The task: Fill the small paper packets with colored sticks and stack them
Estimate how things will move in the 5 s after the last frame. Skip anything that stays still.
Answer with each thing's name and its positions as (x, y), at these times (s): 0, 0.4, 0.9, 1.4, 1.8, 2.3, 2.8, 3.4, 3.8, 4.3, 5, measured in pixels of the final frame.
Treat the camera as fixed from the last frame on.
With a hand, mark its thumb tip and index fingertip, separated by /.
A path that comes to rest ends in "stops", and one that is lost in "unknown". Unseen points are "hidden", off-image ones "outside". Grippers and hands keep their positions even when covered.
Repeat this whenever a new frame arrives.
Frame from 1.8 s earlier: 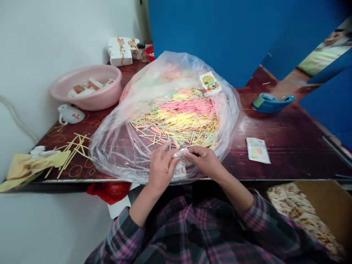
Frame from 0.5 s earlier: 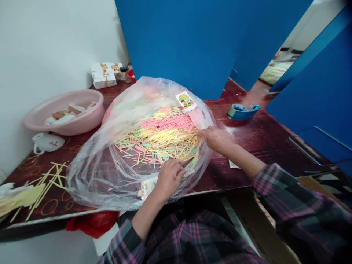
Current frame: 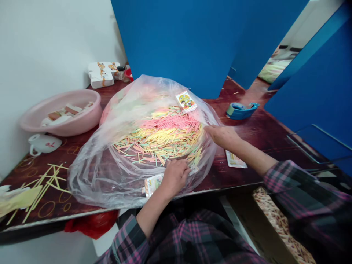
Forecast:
small printed packet: hidden hidden hidden (187, 173) (181, 169) (178, 157) (177, 158) (174, 160) (170, 161) stops
bunch of pink sticks: hidden hidden hidden hidden (186, 120) hidden hidden hidden (181, 137) (177, 149) (181, 147)
left hand: (188, 169)/(189, 173) (189, 168)/(190, 171) (184, 169)/(184, 172) (184, 170)/(183, 173) (177, 165)/(177, 169) (171, 153)/(171, 158) (171, 153)/(172, 158) (170, 156)/(168, 158) (167, 157)/(164, 159) (164, 157)/(164, 159) (168, 156)/(166, 161)
right hand: (210, 133)/(206, 131) (199, 128)/(193, 127) (190, 123)/(189, 124) (188, 123)/(188, 125) (188, 120)/(186, 118) (170, 158)/(171, 160) (164, 158)/(162, 159) (174, 141)/(173, 139) (178, 137)/(177, 139) (171, 153)/(178, 159) (174, 146)/(176, 136)

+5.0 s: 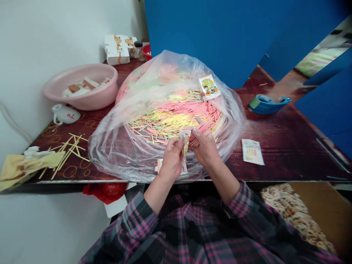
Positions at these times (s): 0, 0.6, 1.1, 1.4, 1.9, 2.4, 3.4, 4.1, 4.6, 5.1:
small printed packet: (185, 142) (183, 149) (186, 148) (185, 149) (190, 150) (190, 150) (187, 148) (186, 147) (187, 149) (189, 149)
bunch of pink sticks: (200, 132) (198, 140) (191, 150) (220, 133) (212, 134) (210, 137) (207, 144) (203, 147) (199, 149) (226, 136)
left hand: (185, 139)/(181, 144) (179, 141)/(178, 145) (185, 143)/(186, 147) (183, 143)/(182, 144) (188, 144)/(187, 145) (185, 143)/(188, 144) (182, 142)/(184, 146) (188, 147)/(188, 143) (184, 145)/(185, 149) (185, 143)/(186, 145)
right hand: (194, 129)/(195, 120) (186, 142)/(191, 146) (183, 151)/(194, 156) (217, 119)/(205, 129) (214, 117)/(197, 124) (209, 122)/(197, 129) (199, 137)/(191, 147) (189, 144)/(194, 156) (187, 147)/(198, 157) (231, 118)/(211, 122)

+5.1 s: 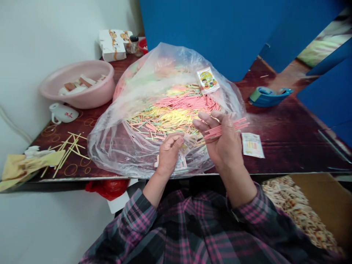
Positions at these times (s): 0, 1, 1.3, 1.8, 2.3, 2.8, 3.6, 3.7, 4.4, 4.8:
small printed packet: (188, 144) (190, 147) (190, 147) (191, 146) (189, 145) (181, 141) (170, 136) (171, 137) (185, 141) (177, 136)
bunch of pink sticks: (224, 128) (209, 139) (210, 142) (205, 139) (191, 141) (180, 143) (172, 140) (174, 140) (186, 145) (177, 140)
left hand: (183, 138)/(185, 140) (187, 140)/(189, 142) (187, 141)/(189, 142) (188, 141)/(189, 145) (185, 139)/(186, 142) (177, 134)/(178, 136) (174, 135)/(171, 132) (175, 136)/(173, 132) (185, 140)/(187, 138) (175, 133)/(174, 135)
right hand: (229, 110)/(209, 115) (202, 129)/(184, 129) (207, 130)/(186, 130) (198, 127)/(184, 132) (187, 126)/(187, 116) (183, 129)/(180, 126) (183, 144)/(187, 147) (184, 143)/(188, 147) (193, 127)/(196, 117) (184, 135)/(181, 130)

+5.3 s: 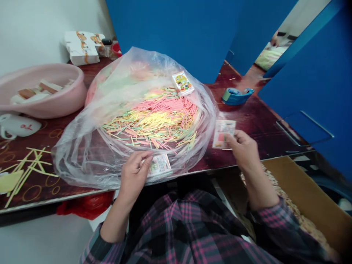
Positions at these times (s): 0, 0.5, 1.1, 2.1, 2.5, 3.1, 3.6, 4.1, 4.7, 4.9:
small printed packet: (224, 135) (225, 144) stops
small printed packet: (159, 164) (159, 164) (155, 152) (166, 150) (165, 148) (161, 148) (161, 148) (164, 153) (161, 152) (162, 150)
bunch of pink sticks: hidden hidden hidden hidden hidden hidden (179, 119) (176, 135) (174, 139) (171, 138)
left hand: (152, 157)/(154, 154) (157, 162)/(156, 163) (155, 154)/(144, 139) (160, 150)/(161, 153) (160, 149)/(161, 152) (157, 148)/(159, 149) (158, 148)/(158, 151) stops
right hand: (225, 135)/(222, 134) (192, 146)/(188, 144) (162, 151)/(161, 153) (181, 109)/(177, 109) (178, 108)/(177, 109) (178, 103)/(179, 102) (174, 116)/(173, 119) (173, 131)/(165, 128) (173, 135)/(162, 131) (167, 137)/(160, 135)

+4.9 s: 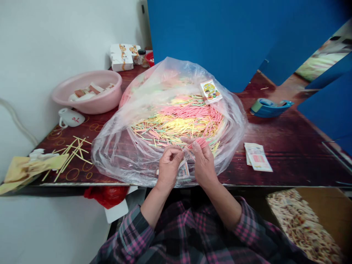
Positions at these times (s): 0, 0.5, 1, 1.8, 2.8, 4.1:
small printed packet: (187, 155) (184, 153) (186, 149) (258, 153) (258, 159) (258, 159)
small printed packet: hidden hidden hidden (182, 168) (183, 157) (185, 159)
bunch of pink sticks: (196, 144) (187, 152) (185, 152) hidden hidden hidden
left hand: (183, 152)/(182, 156) (182, 150)/(181, 154) (187, 150)/(182, 142) (179, 164)/(178, 162) (182, 158)/(175, 144) (179, 157)/(180, 161)
right hand: (193, 143)/(185, 139) (191, 147)/(184, 138) (189, 147)/(190, 134) (256, 151)/(255, 149) (187, 157)/(185, 156) (203, 112)/(200, 113)

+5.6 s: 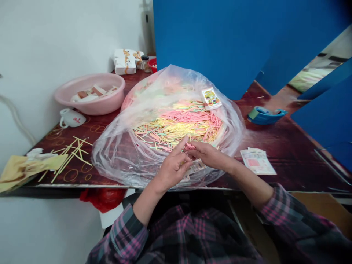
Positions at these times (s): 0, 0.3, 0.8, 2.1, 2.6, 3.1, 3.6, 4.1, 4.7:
small printed packet: (194, 166) (188, 164) (187, 164) (188, 165) (187, 162) (185, 164) (181, 157) (190, 154) (259, 160)
bunch of pink sticks: (190, 147) (204, 139) (208, 146) (200, 150) (203, 153) (198, 154) (180, 162) (189, 160) hidden
left hand: (191, 162)/(191, 167) (185, 161)/(185, 164) (185, 161)/(181, 162) (187, 159)/(185, 161) (187, 160)/(186, 162) (185, 159)/(184, 160) (177, 154)/(176, 156) (191, 160)/(185, 151) (175, 168)/(175, 166)
right hand: (187, 151)/(192, 155) (197, 141)/(197, 148) (208, 140)/(202, 142) (198, 149)/(190, 147) (202, 150)/(194, 147) (191, 153)/(186, 150) (189, 153)/(185, 144) (188, 156)/(187, 155) (261, 154)/(265, 145)

